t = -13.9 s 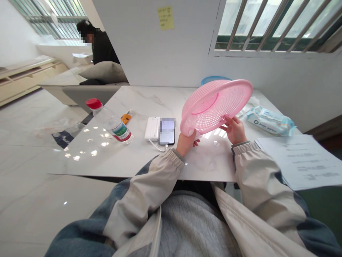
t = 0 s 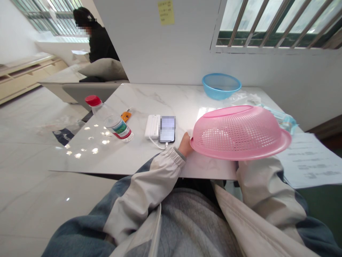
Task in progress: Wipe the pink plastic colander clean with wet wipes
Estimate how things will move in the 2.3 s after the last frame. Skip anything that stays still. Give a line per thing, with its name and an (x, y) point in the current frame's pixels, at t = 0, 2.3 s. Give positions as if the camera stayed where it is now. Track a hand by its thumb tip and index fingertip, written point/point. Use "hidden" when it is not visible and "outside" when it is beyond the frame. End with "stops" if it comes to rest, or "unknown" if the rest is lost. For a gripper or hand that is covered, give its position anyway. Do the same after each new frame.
pink plastic colander: (240, 133) (229, 109)
left hand: (205, 135)/(205, 132) (203, 127)/(206, 144)

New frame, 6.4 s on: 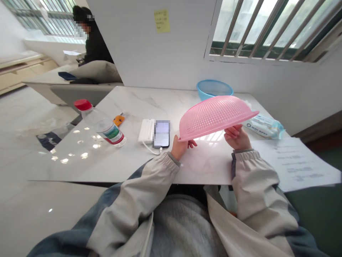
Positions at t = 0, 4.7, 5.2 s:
pink plastic colander: (216, 117) hidden (283, 114)
left hand: (192, 132)/(194, 142) (196, 131)/(195, 134) (194, 131)/(192, 133)

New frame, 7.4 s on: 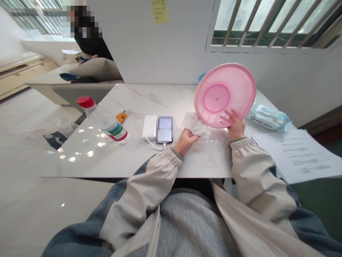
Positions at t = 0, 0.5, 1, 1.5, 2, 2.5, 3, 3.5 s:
pink plastic colander: (225, 96) (223, 96) (214, 100) (211, 103) (214, 108) (219, 112) (220, 114) (225, 116)
white wet wipe: (196, 125) (196, 127) (194, 129) (187, 130) (187, 128) (185, 127) (184, 129) (185, 132)
left hand: (204, 136)/(202, 124) (199, 129)/(195, 123) (197, 124)/(196, 127) (200, 127)/(199, 129) (197, 125)/(197, 130) (197, 128)/(196, 130) (198, 129)/(197, 129) (200, 131)/(200, 129)
right hand: (228, 114)/(231, 109) (227, 114)/(229, 109) (221, 115)/(222, 107) (217, 120)/(218, 107) (224, 113)/(224, 110) (230, 110)/(228, 110) (230, 111)/(230, 111) (236, 110)/(231, 108)

